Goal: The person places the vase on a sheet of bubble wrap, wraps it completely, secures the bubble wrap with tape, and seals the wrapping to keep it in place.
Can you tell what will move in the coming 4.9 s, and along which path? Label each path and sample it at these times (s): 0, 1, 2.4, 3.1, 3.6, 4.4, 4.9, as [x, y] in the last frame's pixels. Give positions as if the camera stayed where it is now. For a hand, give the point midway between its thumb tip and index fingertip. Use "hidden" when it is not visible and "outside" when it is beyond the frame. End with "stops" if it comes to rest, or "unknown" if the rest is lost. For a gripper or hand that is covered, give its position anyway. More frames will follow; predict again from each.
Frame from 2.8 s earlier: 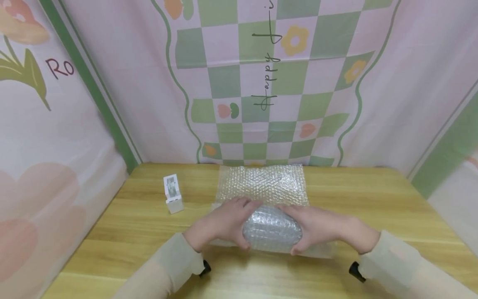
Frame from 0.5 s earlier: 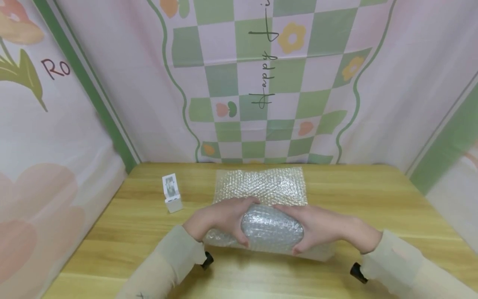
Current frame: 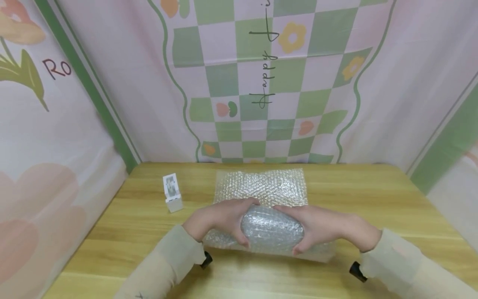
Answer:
right hand: [293, 229] [293, 226] [291, 223] [293, 215] [302, 200] [305, 206] [299, 211]

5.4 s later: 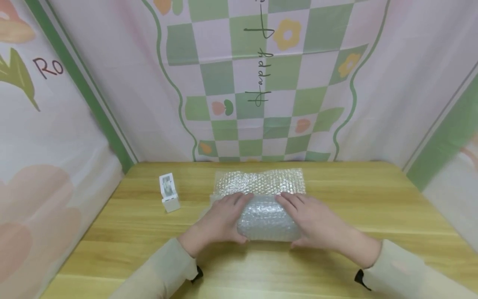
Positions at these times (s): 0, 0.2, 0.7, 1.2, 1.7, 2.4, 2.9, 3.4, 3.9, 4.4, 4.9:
left hand: [261, 217] [261, 216] [261, 217] [262, 220] [263, 221] [262, 228] [260, 229] [259, 229] [260, 228] [261, 223] [262, 223]

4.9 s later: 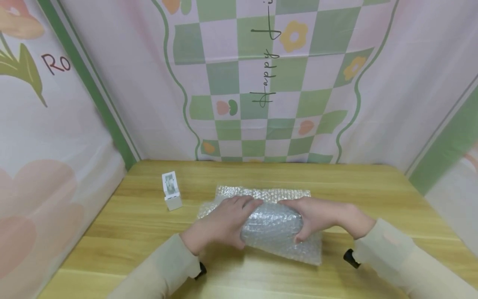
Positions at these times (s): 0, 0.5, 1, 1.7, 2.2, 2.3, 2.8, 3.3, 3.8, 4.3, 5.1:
vase in clear bubble wrap: [267, 227] [269, 225] [267, 221] [267, 217] [267, 216] [267, 216] [267, 216] [266, 215] [266, 214] [267, 216] [268, 221]
left hand: [264, 223] [265, 222] [265, 219] [265, 215] [267, 213] [267, 213] [266, 213] [266, 213] [264, 215] stops
right hand: [294, 223] [295, 220] [297, 198] [293, 222] [291, 214] [291, 214] [290, 214] [291, 213] [292, 212] [293, 212] [293, 218]

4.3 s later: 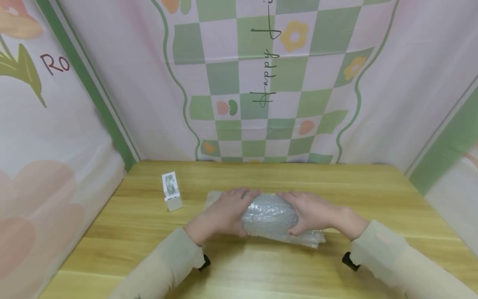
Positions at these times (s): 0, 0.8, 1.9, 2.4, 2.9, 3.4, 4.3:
right hand: [293, 213] [294, 218] [291, 216] [296, 219] [292, 223] [291, 220] [293, 217]

